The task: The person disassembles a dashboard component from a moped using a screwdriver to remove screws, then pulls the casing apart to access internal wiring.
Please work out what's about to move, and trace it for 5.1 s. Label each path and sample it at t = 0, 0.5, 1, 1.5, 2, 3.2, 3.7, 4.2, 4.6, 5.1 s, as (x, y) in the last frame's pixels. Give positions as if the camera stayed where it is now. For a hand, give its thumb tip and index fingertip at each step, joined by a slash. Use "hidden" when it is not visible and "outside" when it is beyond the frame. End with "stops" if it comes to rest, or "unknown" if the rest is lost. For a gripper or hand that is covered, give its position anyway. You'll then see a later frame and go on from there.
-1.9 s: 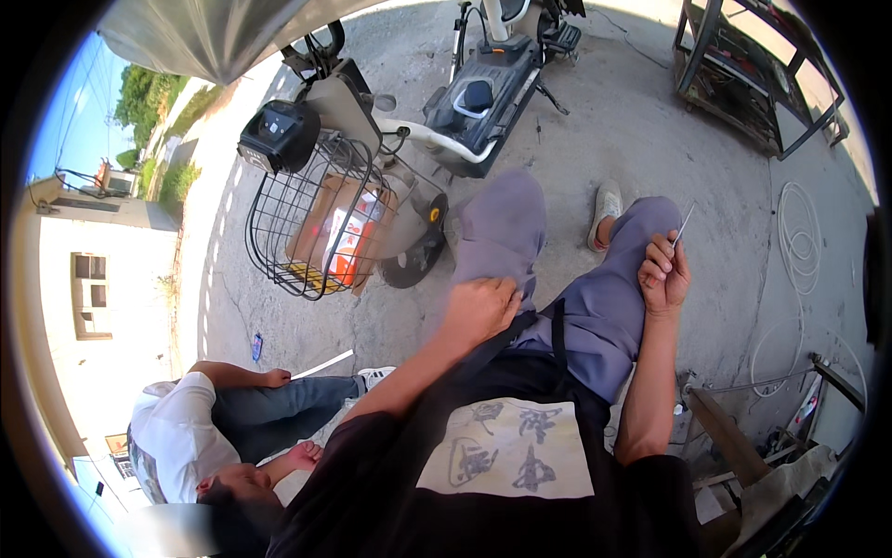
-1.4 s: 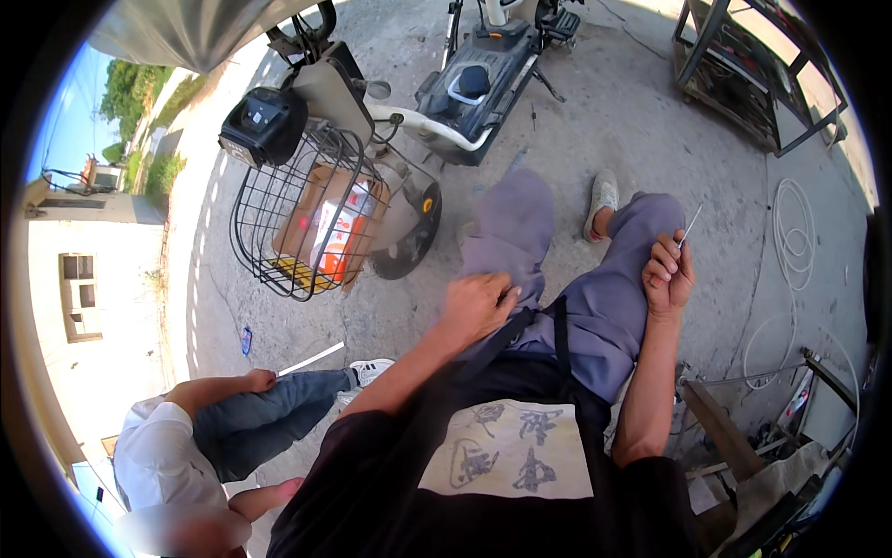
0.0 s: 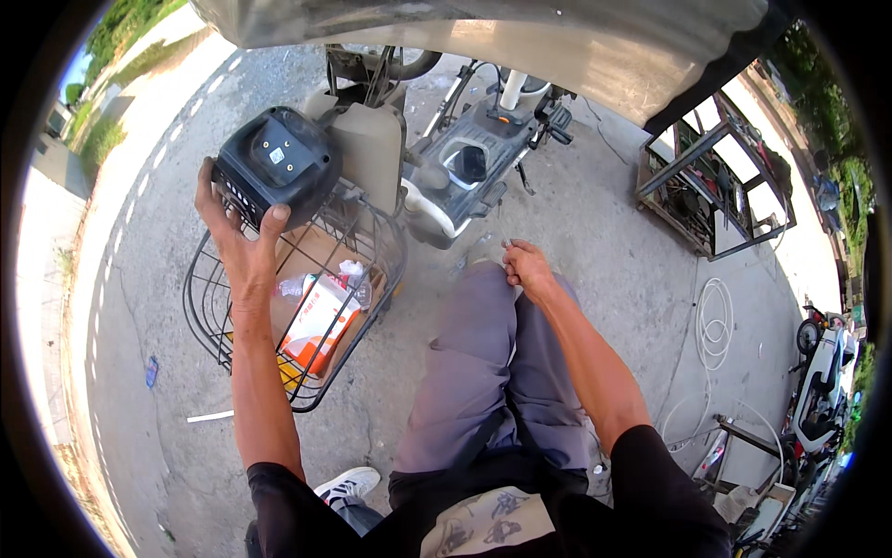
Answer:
orange-handled screwdriver: (507, 247) (473, 220) (465, 221) (459, 219) (466, 220) (480, 321) (544, 315) (550, 322) (558, 318) (556, 313)
left hand: (283, 203)/(211, 164) (277, 208)/(203, 172) (263, 211)/(200, 175) (256, 214)/(195, 176) (261, 209)/(202, 169) (264, 197)/(207, 172) (259, 199)/(205, 165) (262, 198)/(201, 167) (266, 191)/(204, 164) (268, 227)/(207, 175)
right hand: (507, 253)/(501, 246) (470, 226)/(471, 219) (461, 224)/(461, 222) (456, 222)/(455, 221) (464, 224)/(461, 224) (494, 331)/(486, 324) (559, 329)/(551, 317) (568, 336)/(556, 323) (576, 331)/(562, 319) (579, 326)/(568, 306)

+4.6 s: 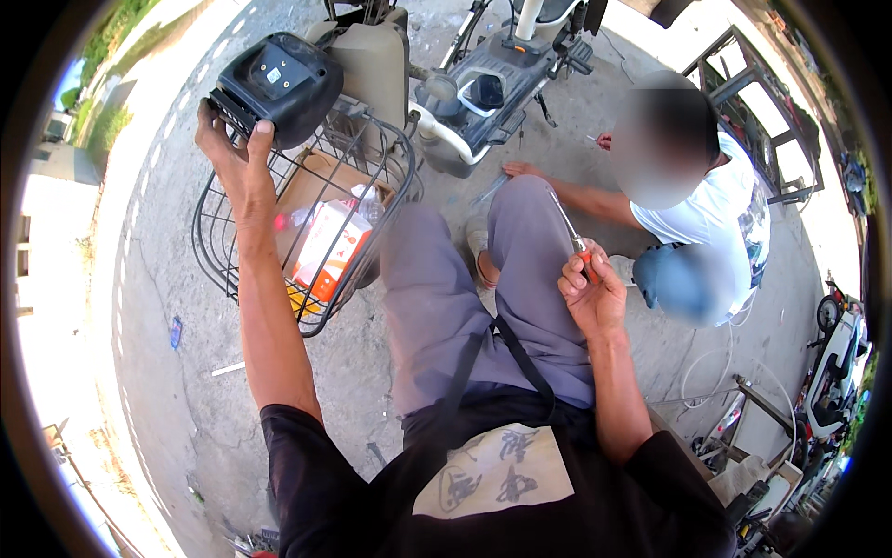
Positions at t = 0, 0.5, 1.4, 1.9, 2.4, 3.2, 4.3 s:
orange-handled screwdriver: (578, 244) (575, 233) (392, 77) (328, 69) (341, 61) (364, 71) hidden
black dashboard and headlight housing: (279, 89) (271, 99) (272, 98) (280, 103) (275, 102) (266, 94) (304, 89)
black display panel with white gauge markings: (234, 116) (236, 133) (246, 138) (257, 135) (246, 138) (303, 95) (374, 73)
left hand: (266, 118)/(205, 106) (268, 150)/(207, 115) (282, 149)/(212, 110) (305, 146)/(214, 110) (290, 145)/(208, 113) (285, 159)/(249, 116) (290, 124)/(278, 102)
right hand: (597, 259)/(583, 245) (600, 248)/(588, 227) (374, 172)/(377, 106) (310, 149)/(309, 77) (300, 149)/(322, 62) (326, 148)/(358, 54) (356, 132)/(398, 54)

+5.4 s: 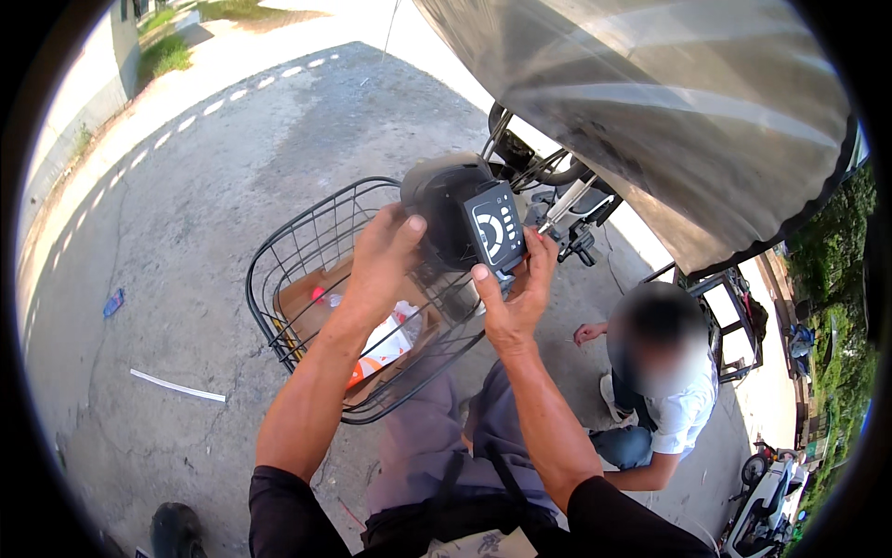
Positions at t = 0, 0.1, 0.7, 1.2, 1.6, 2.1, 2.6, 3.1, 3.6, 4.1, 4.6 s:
orange-handled screwdriver: hidden hidden hidden hidden hidden (537, 244) (452, 248) (481, 224) (453, 209) (456, 207) (470, 216)
black dashboard and headlight housing: (450, 209) (459, 212) (465, 207) (516, 215) (496, 218) (466, 199) (441, 192) stops
black display panel with white gauge markings: (496, 227) (507, 228) (507, 225) (561, 238) (539, 245) (476, 238) (404, 228) (386, 217) (390, 194) (385, 192) (419, 234)
left hand: (419, 215)/(421, 207) (429, 216)/(423, 206) (440, 229)/(427, 201) (475, 274)/(474, 211) (470, 270)/(453, 206) (427, 234)/(426, 212) (425, 237)/(391, 191) (416, 227)/(384, 195) (398, 215)/(375, 191) (393, 206)/(369, 182) (440, 250)/(405, 199)
right hand: (476, 268)/(525, 228) (487, 265)/(531, 227) (482, 264)/(537, 229) (538, 270)/(558, 240) (511, 278)/(549, 247) (453, 276)/(511, 239) (421, 284)/(442, 245) (428, 265)/(456, 227) (415, 253)/(447, 220) (414, 249)/(448, 222) (425, 256)/(457, 228)

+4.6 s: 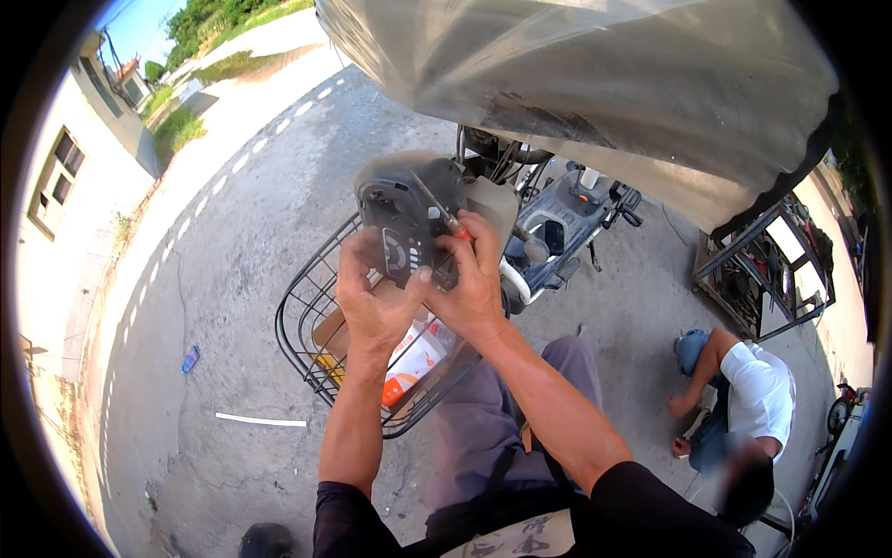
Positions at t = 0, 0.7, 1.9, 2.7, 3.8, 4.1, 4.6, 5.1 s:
orange-handled screwdriver: (454, 223) hidden hidden hidden (516, 241) (505, 236) (507, 241) (527, 240)
black dashboard and headlight housing: (410, 209) (423, 194) (439, 197) (472, 186) (456, 183) (442, 182) (441, 190) (455, 199)
black display panel with white gauge markings: (404, 257) (472, 237) (485, 228) (534, 222) (507, 220) (485, 223) (485, 232) (507, 233)
left hand: (423, 269)/(381, 229) (457, 306)/(432, 254) (415, 266)/(386, 234) (484, 247)/(421, 186) (462, 239)/(409, 193) (440, 226)/(401, 186) (435, 228)/(415, 196) (445, 238)/(425, 193)
right hand: (422, 274)/(441, 240) (457, 264)/(466, 228) (435, 257)/(473, 218) (484, 252)/(503, 222) (461, 276)/(512, 228) (449, 277)/(497, 229) (457, 283)/(498, 233) (491, 285)/(517, 232)

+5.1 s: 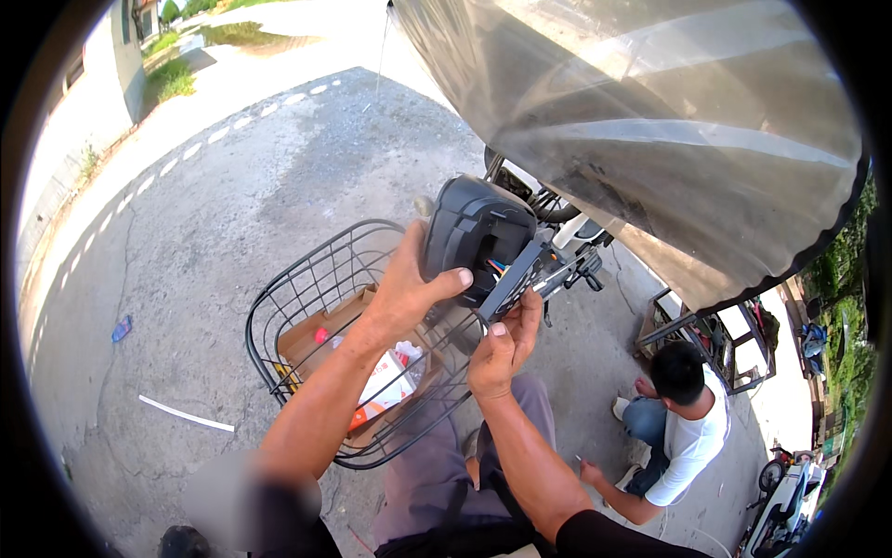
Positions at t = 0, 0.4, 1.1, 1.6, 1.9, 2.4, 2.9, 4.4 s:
orange-handled screwdriver: (534, 290) (528, 289) hidden hidden hidden (534, 284) (516, 273) (445, 303)
black dashboard and headlight housing: (478, 237) (469, 235) (514, 259) (495, 257) (501, 257) (480, 256) (443, 238) (428, 241)
black display panel with white gauge markings: (516, 280) (504, 283) (542, 318) (518, 312) (516, 311) (499, 308) (458, 300) (395, 281)
left hand: (468, 275)/(442, 223) (452, 265)/(433, 224) (500, 318)/(498, 268) (492, 296)/(463, 244) (498, 294)/(466, 247) (434, 237)/(441, 237) (391, 225)/(409, 219) (380, 211)/(398, 210)
right hand: (494, 328)/(522, 281) (487, 328)/(518, 281) (557, 318)/(535, 285) (522, 321)/(529, 275) (496, 321)/(532, 281) (458, 318)/(515, 276) (425, 312)/(497, 268) (455, 345)/(454, 323)

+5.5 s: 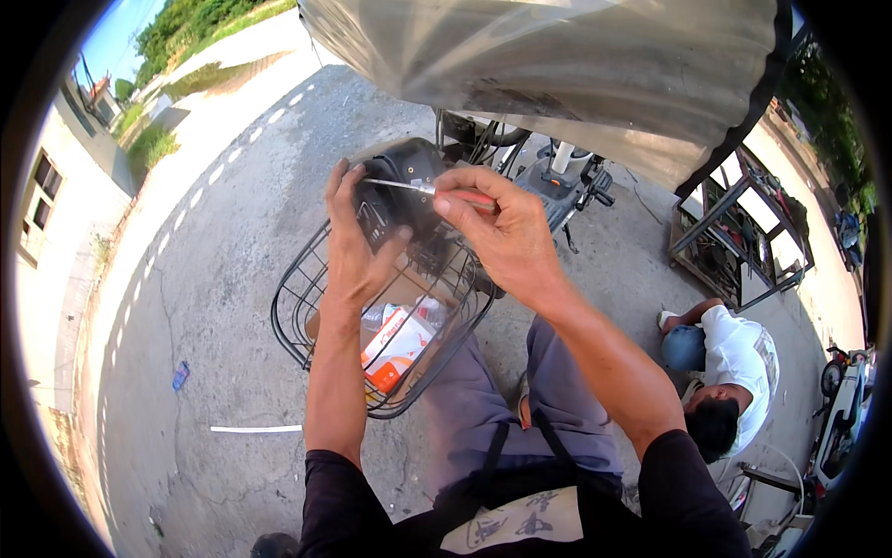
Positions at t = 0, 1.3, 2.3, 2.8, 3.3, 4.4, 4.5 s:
orange-handled screwdriver: (440, 193) (435, 230) (417, 241) (415, 242) (419, 240) (413, 244) (427, 229)
black display panel with white gauge markings: (371, 223) (360, 210) (367, 212) (357, 208) (363, 206) stops
left hand: (402, 230)/(358, 170) (394, 208)/(340, 177) (404, 206)/(345, 174) (384, 198)/(344, 177) stops
right hand: (442, 205)/(446, 195) (437, 235)/(456, 219) (440, 261)/(438, 242) (445, 261)/(439, 249) (441, 265)/(440, 244) (427, 262)/(427, 241) (446, 239)/(448, 224)

